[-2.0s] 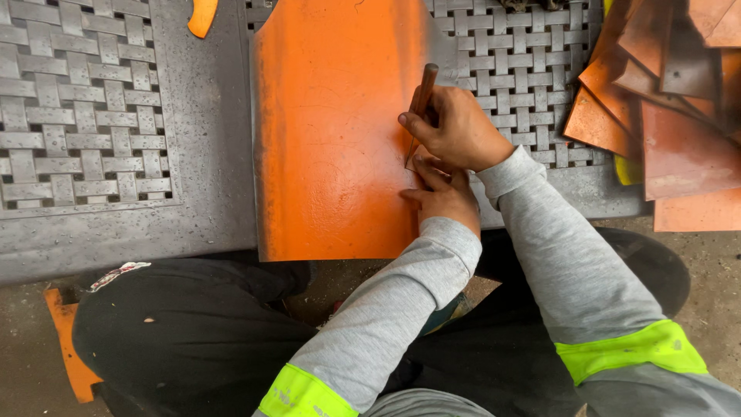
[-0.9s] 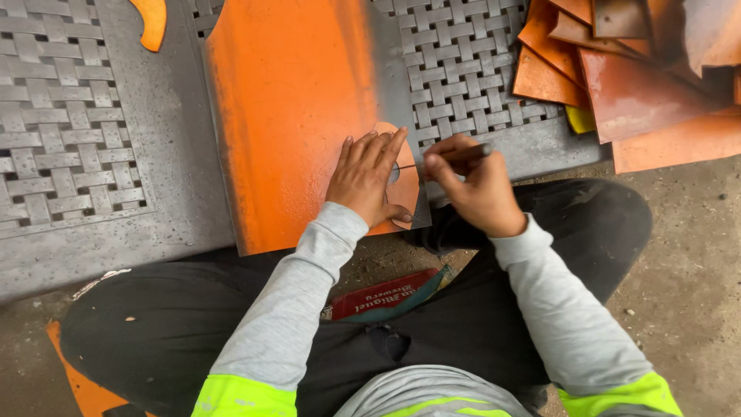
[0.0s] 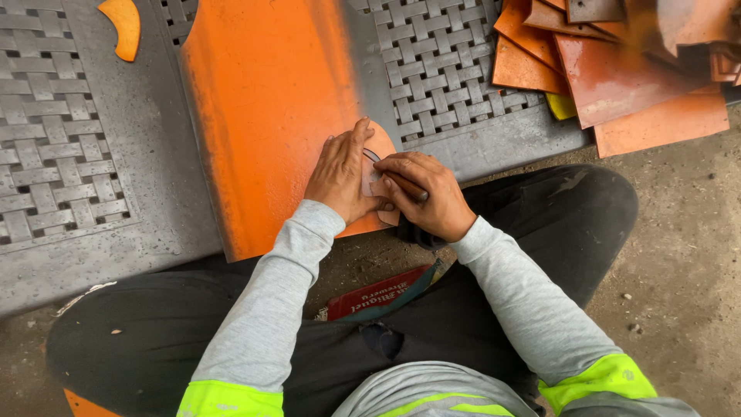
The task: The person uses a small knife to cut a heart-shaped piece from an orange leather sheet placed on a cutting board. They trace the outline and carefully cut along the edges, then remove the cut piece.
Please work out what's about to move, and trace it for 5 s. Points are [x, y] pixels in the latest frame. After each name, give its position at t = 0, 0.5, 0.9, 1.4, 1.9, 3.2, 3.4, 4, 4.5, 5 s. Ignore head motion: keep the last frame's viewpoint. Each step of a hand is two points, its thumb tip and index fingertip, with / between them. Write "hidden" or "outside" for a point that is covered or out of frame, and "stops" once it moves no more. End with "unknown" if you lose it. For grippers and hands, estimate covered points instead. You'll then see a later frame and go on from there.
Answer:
awl with a brown handle: [401, 181] [381, 177] [384, 179] [409, 145] [406, 144] [373, 266] [368, 264] [364, 250] [377, 271] [419, 259]
left hand: [386, 206]/[362, 114] [387, 209]/[361, 120] [384, 209]/[357, 120] [387, 213]/[363, 127] [387, 210]/[366, 126] [368, 161]/[380, 136] [376, 161]/[381, 127] [381, 158]/[384, 126] [385, 156]/[385, 132] [378, 156]/[379, 128]
right hand: [385, 182]/[379, 166] [365, 176]/[374, 169] [375, 185]/[382, 180] [389, 151]/[395, 158] [386, 146]/[395, 160] [362, 275]/[363, 261] [363, 257]/[358, 240] [356, 241]/[369, 243] [368, 258]/[367, 253] [409, 262]/[408, 265]

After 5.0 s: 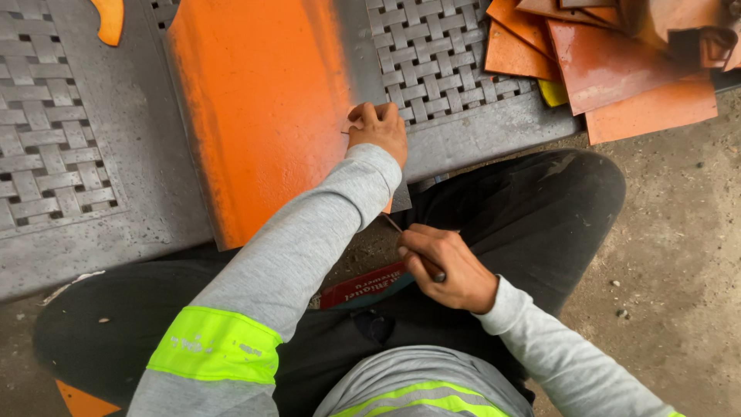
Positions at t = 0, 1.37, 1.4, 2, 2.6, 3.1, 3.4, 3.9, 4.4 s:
large orange sheet with a dark edge: [278, 76] [281, 83] [281, 83] [303, 128] [306, 150] stops
curved salmon-orange template with a notch: [388, 205] [217, 173] [216, 175] [246, 199] [199, 213] [349, 147] [347, 110] [344, 96] [345, 95]
awl with a brown handle: [417, 251] [421, 200] [420, 201] [431, 221] [440, 227] [415, 148] [395, 131] [384, 118] [385, 121]
left hand: [376, 150]/[378, 122] [253, 223]/[215, 194] [254, 224]/[216, 196] [267, 249]/[227, 213] [203, 243]/[196, 240] [323, 119]/[340, 115] [302, 109]/[315, 69] [282, 130]/[307, 83] [283, 125]/[309, 75]
right hand: [407, 255]/[406, 258] [404, 230]/[401, 208] [401, 231]/[398, 207] [432, 264]/[414, 234] [414, 257]/[418, 235] [396, 185]/[392, 162] [378, 171]/[371, 136] [368, 160]/[362, 127] [368, 164]/[362, 131]

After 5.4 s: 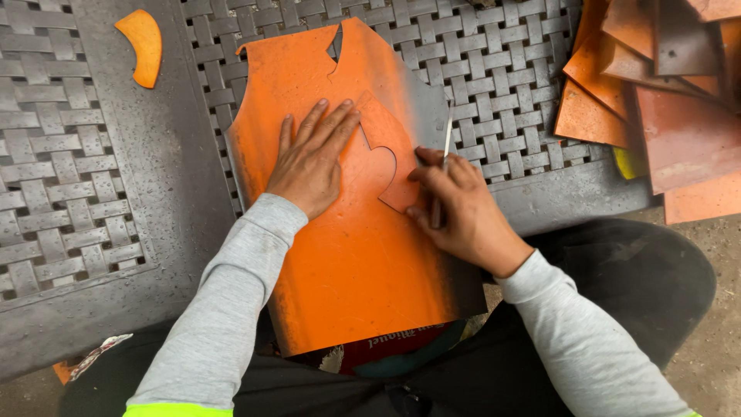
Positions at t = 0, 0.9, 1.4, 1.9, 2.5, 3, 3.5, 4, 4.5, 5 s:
large orange sheet with a dark edge: [347, 185] [356, 206] stops
curved salmon-orange template with a notch: [397, 148] [396, 169] [396, 169] [399, 163] stops
awl with a brown handle: [442, 169] [477, 167] [447, 182] [440, 181] [439, 181] [437, 181] stops
left hand: [324, 162]/[354, 113] [269, 245]/[247, 221] [324, 184]/[333, 141] [326, 186]/[358, 139] [329, 187]/[363, 141] [329, 187]/[364, 141] [331, 186]/[364, 141] [335, 185]/[362, 141] [337, 164]/[348, 115] [335, 171]/[362, 141]
right hand: [411, 212]/[414, 177] [448, 184]/[454, 161] [433, 218]/[421, 191] [421, 231]/[414, 193] [418, 228]/[412, 195] [416, 227]/[412, 195] stops

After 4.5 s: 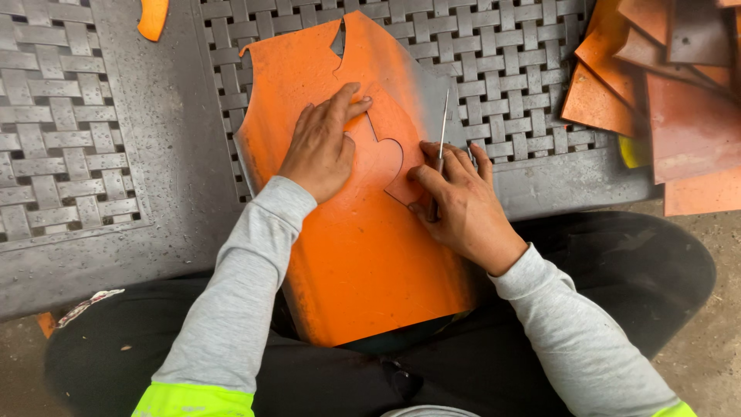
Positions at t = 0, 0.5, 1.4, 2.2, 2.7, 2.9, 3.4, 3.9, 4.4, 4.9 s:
awl with a brown handle: [439, 160] [438, 159] [438, 160] [512, 71] [436, 74] [431, 72] [423, 72] [419, 74] [449, 122] [462, 203]
left hand: [342, 138]/[357, 88] [340, 146]/[370, 116] [373, 161]/[371, 125] [393, 200]/[378, 120] [396, 195]/[376, 117] [397, 196]/[376, 116] [395, 198]/[376, 118] [393, 195]/[379, 126] [394, 195]/[381, 124] [399, 192]/[384, 125]
right hand: [414, 207]/[415, 177] [414, 207]/[414, 179] [413, 207]/[415, 179] [490, 56]/[469, 35] [416, 71]/[411, 72] [412, 67]/[406, 70] [398, 51]/[408, 75] [395, 54]/[411, 81] [431, 101]/[441, 125] [450, 174]/[460, 201]

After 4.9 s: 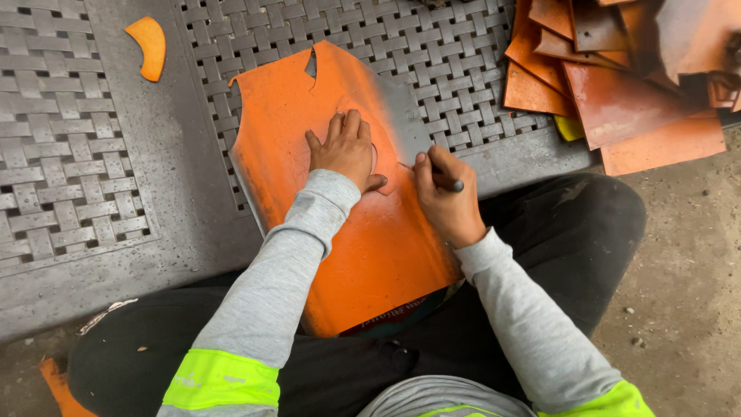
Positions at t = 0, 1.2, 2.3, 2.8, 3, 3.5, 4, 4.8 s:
awl with a brown handle: [434, 177] [403, 217] [446, 51] [317, 75] [312, 75] [307, 79] [296, 71] [350, 37]
left hand: [380, 184]/[359, 128] [380, 184]/[363, 130] [393, 139]/[370, 122] [377, 156]/[366, 113] [381, 153]/[369, 113] [393, 149]/[377, 116] [396, 140]/[376, 118] [385, 147]/[363, 128]
right hand: [420, 154]/[432, 177] [386, 211]/[385, 206] [422, 57]/[418, 54] [304, 89]/[330, 83] [305, 93]/[325, 87] [300, 97]/[316, 89] [290, 86]/[304, 78] [329, 25]/[347, 32]

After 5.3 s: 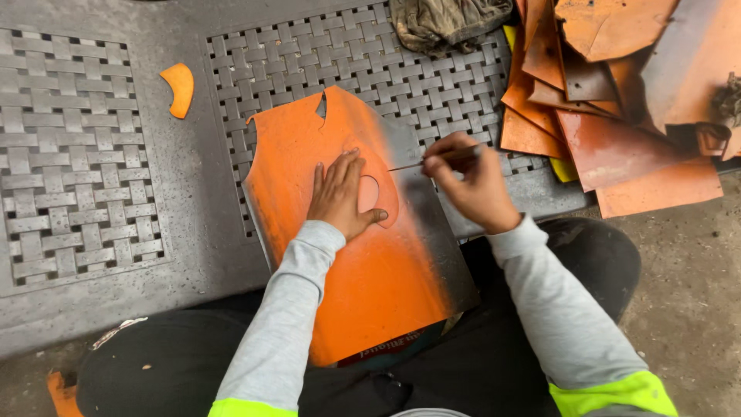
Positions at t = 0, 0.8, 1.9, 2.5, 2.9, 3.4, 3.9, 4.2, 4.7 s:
curved salmon-orange template with a notch: [383, 182] [383, 182] [383, 182] [383, 182] [383, 182] [359, 163] [292, 172] [386, 157] [393, 153]
awl with a brown handle: [440, 159] [399, 171] [393, 170] [383, 158] [393, 176] [462, 168] [461, 164] [458, 159] [433, 159]
left hand: [383, 218]/[360, 160] [382, 219]/[357, 156] [381, 223]/[355, 154] [382, 222]/[356, 154] [379, 220]/[352, 153] [380, 217]/[368, 197] [264, 184]/[267, 178] [375, 117]/[376, 119] [360, 118]/[366, 107]
right hand: [430, 162]/[429, 156] [389, 175]/[384, 168] [379, 170]/[386, 179] [373, 162]/[388, 167] [386, 178]/[382, 171] [447, 158]/[443, 149] [445, 160]/[442, 150] [441, 161]/[437, 152] [426, 201]/[418, 168]

